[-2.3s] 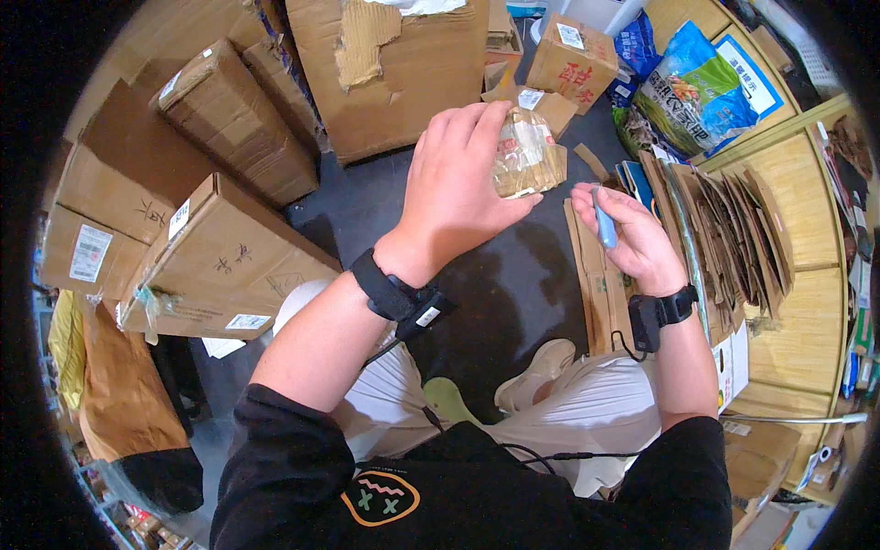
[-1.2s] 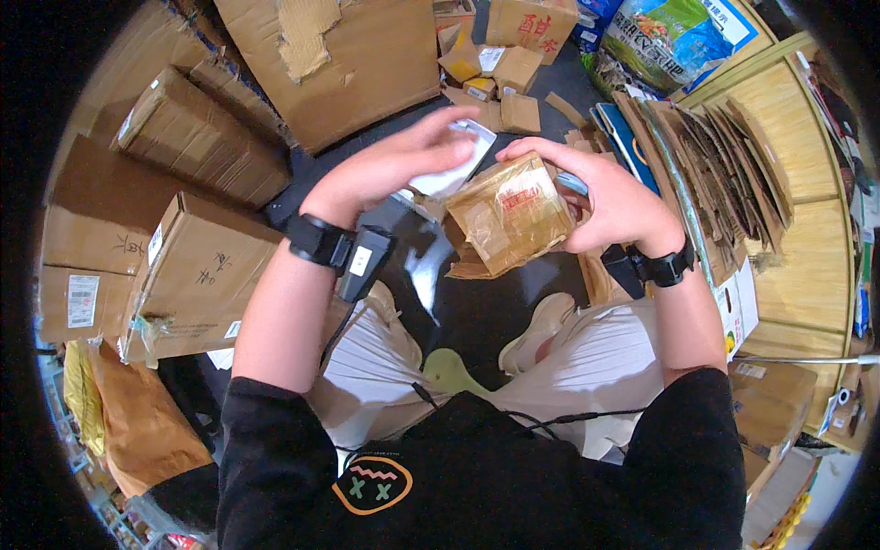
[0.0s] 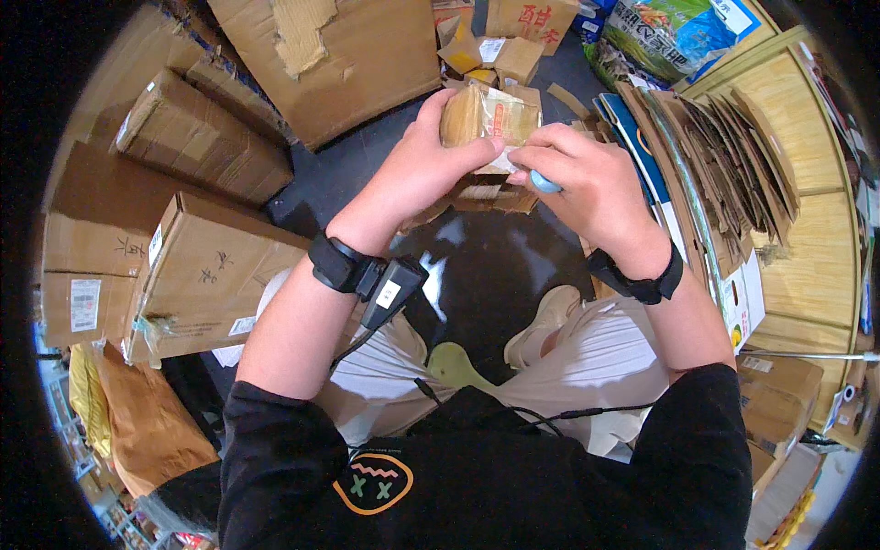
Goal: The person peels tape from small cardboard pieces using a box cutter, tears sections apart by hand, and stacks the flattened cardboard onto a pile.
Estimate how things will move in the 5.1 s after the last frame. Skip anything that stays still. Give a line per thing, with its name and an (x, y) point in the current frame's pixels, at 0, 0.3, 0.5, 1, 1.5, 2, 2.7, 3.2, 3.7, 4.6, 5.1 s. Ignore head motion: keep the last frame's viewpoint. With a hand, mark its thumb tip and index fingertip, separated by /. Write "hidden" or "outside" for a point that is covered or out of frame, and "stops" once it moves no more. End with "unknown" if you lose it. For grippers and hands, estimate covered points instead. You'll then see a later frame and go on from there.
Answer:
small taped cardboard box: (490, 137) (489, 143) (497, 157) (496, 139) (507, 144) (495, 136) (491, 156) (439, 120) (456, 116) (440, 110) (445, 122)
blue box cutter: (543, 180) (537, 172) (538, 156) (546, 151) (597, 117) (554, 137) (577, 150) (585, 140) (525, 143) (507, 144) (509, 151)
left hand: (497, 141)/(457, 96) (502, 149)/(465, 109) (495, 129)/(439, 90) (517, 160)/(500, 147) (503, 154)/(502, 141) (502, 162)/(499, 138) (490, 147)/(475, 135) (431, 104)/(417, 87) (450, 109)/(426, 84) (434, 101)/(410, 78) (451, 113)/(425, 87)
right hand: (525, 183)/(519, 158) (542, 177)/(532, 164) (534, 165)/(531, 149) (531, 155)/(534, 139) (572, 111)/(575, 107) (509, 166)/(539, 127) (539, 151)/(552, 165) (590, 111)/(555, 111) (531, 155)/(530, 141) (513, 156)/(518, 136) (519, 164)/(526, 154)

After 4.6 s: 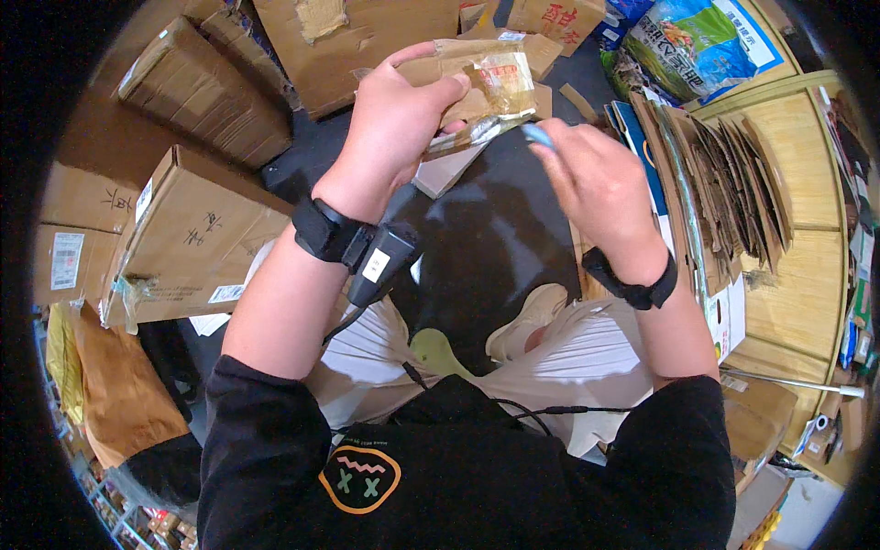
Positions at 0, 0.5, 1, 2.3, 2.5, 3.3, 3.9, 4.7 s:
small taped cardboard box: (470, 91) (474, 103) (470, 82) (500, 103) (500, 98) (513, 143) (492, 139) (502, 148)
blue box cutter: (536, 135) (533, 142) (588, 133) (637, 129) (619, 123) (570, 143) (587, 143) (584, 143)
left hand: (468, 80)/(443, 54) (484, 95)/(458, 65) (472, 76)/(445, 55) (494, 110)/(492, 81) (487, 110)/(481, 81) (514, 129)/(496, 112) (491, 107)/(465, 99) (491, 100)/(471, 102)
right hand: (541, 148)/(549, 129) (541, 157)/(550, 148) (540, 140)/(568, 123) (620, 144)/(607, 115) (610, 137)/(612, 108) (577, 158)/(586, 144) (581, 150)/(599, 141) (590, 151)/(597, 139)

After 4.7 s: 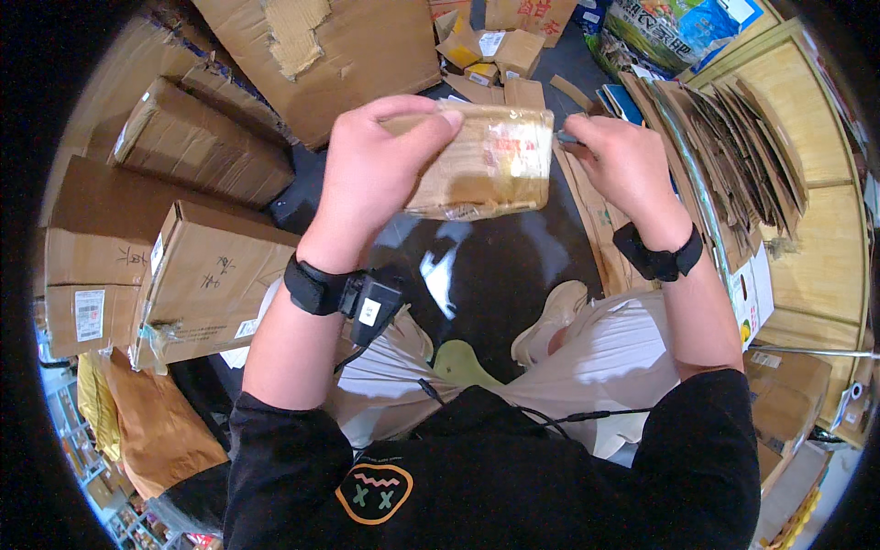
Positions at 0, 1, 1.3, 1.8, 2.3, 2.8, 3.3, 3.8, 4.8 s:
small taped cardboard box: (476, 161) (492, 164) (481, 157) (480, 163) (474, 164) (481, 133) (496, 150) (492, 127) (483, 124)
blue box cutter: (567, 137) (581, 142) (587, 141) (589, 154) (594, 163) (550, 146) (579, 136) (606, 105) (566, 139)
left hand: (453, 115)/(439, 119) (475, 122)/(471, 98) (459, 108)/(456, 91) (453, 112)/(458, 95) (445, 108)/(453, 99) (463, 111)/(445, 90) (493, 145)/(475, 137) (476, 127)/(455, 118) (466, 116)/(447, 106)
right hand: (574, 145)/(579, 132) (532, 146)/(564, 132) (542, 145)/(566, 132) (549, 154)/(552, 139) (558, 161)/(551, 146) (499, 172)/(532, 120) (552, 138)/(569, 138) (565, 99)/(571, 95) (530, 142)/(543, 151)

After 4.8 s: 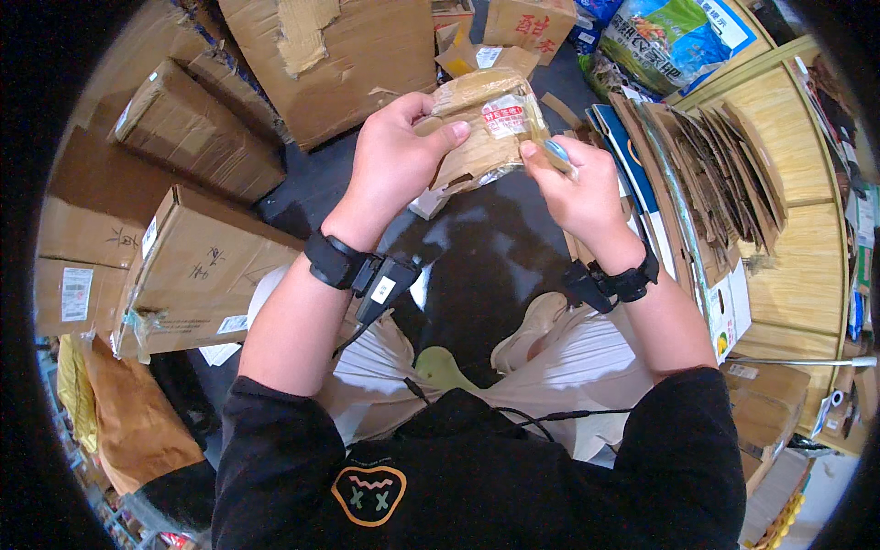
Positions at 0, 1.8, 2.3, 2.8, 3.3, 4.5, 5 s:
small taped cardboard box: (481, 133) (486, 129) (489, 151) (449, 130) (497, 130) (472, 90) (485, 138)
blue box cutter: (557, 151) (551, 154) (572, 142) (610, 140) (588, 141) (523, 133) (551, 142)
left hand: (467, 125)/(449, 115) (461, 118)/(473, 120) (458, 123)/(466, 138) (380, 98)/(412, 100) (495, 146)/(500, 132) (462, 109)/(476, 101) (458, 108)/(468, 98)
right hand: (524, 153)/(535, 162) (523, 158)/(545, 146) (552, 141)/(559, 146) (590, 129)/(590, 149) (563, 132)/(554, 147) (484, 128)/(495, 152) (512, 133)/(513, 151)

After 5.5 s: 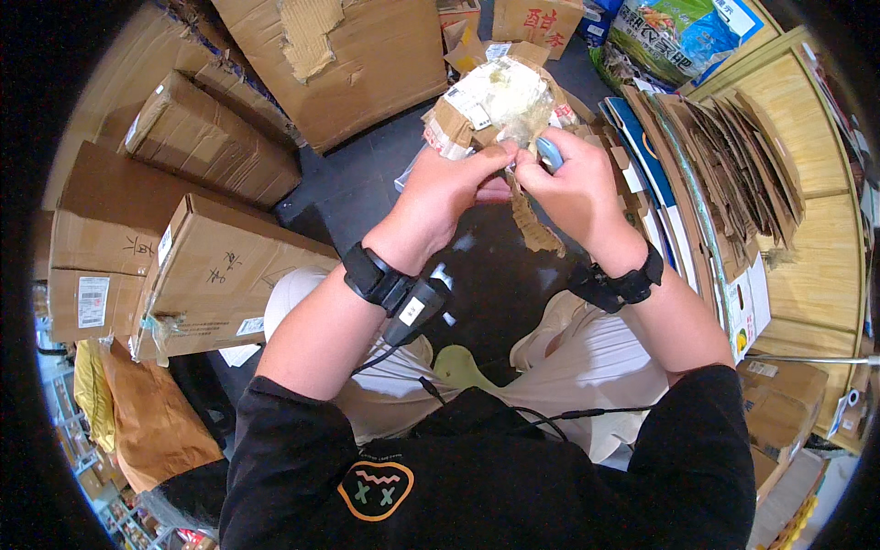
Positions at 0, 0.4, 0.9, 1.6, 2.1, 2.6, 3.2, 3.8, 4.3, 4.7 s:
small taped cardboard box: (495, 110) (485, 102) (491, 100) (493, 96) (498, 140) (468, 119) (479, 133) (487, 150) (449, 124) (481, 136)
blue box cutter: (549, 153) (555, 151) (545, 158) (591, 137) (562, 152) (560, 142) (555, 159) (568, 170) (579, 146) (543, 138)
left hand: (515, 143)/(512, 128) (486, 135)/(477, 110) (499, 146)/(497, 159) (474, 140)/(460, 126) (507, 144)/(497, 122) (501, 144)/(479, 128) (491, 155)/(482, 123) (495, 165)/(492, 140) (443, 107)/(450, 105) (495, 127)/(497, 115)
right hand: (518, 154)/(531, 157) (528, 156)/(538, 158) (520, 162)/(531, 151) (554, 145)/(558, 144) (529, 164)/(535, 160) (523, 141)/(534, 149) (524, 175)/(532, 173) (538, 186)/(540, 186) (542, 149)/(552, 149) (497, 140)/(539, 149)

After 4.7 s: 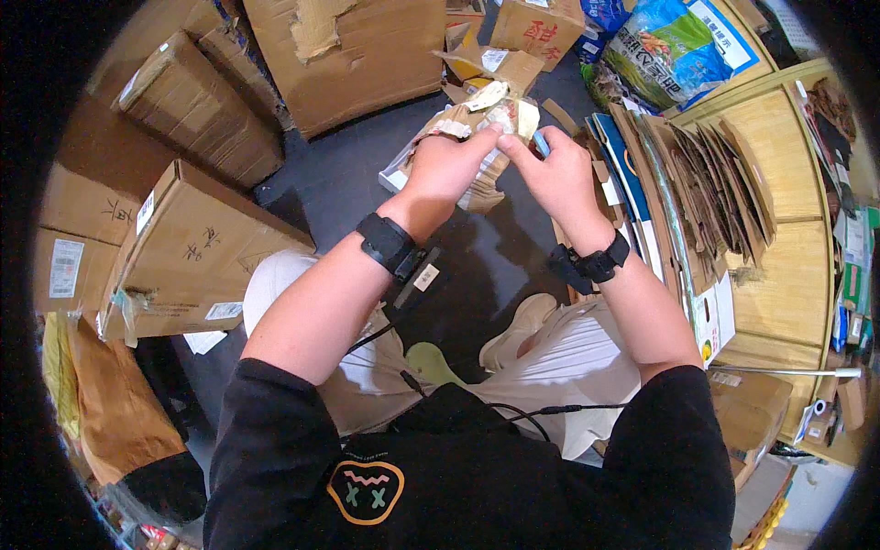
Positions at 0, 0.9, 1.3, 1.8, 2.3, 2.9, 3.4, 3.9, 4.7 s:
small taped cardboard box: (484, 135) (483, 143) (483, 130) (484, 116) (503, 113) (490, 125) (497, 117) (497, 120) (483, 197)
blue box cutter: (542, 144) (541, 178) (559, 156) (535, 150) (559, 153) (544, 162) (560, 156) (542, 157) (584, 189)
left hand: (500, 128)/(501, 118) (481, 134)/(471, 119) (475, 109)/(468, 98) (485, 101)/(480, 87) (524, 163)/(496, 102) (475, 125)/(474, 105) (485, 128)/(472, 114) (508, 137)/(482, 112) (449, 217)/(470, 184)
right hand: (499, 140)/(536, 154) (526, 176)/(540, 186) (537, 154)/(521, 158) (498, 147)/(518, 163) (534, 139)/(530, 166) (523, 158)/(532, 183) (531, 149)/(537, 161) (511, 154)/(525, 171) (567, 202)/(585, 202)

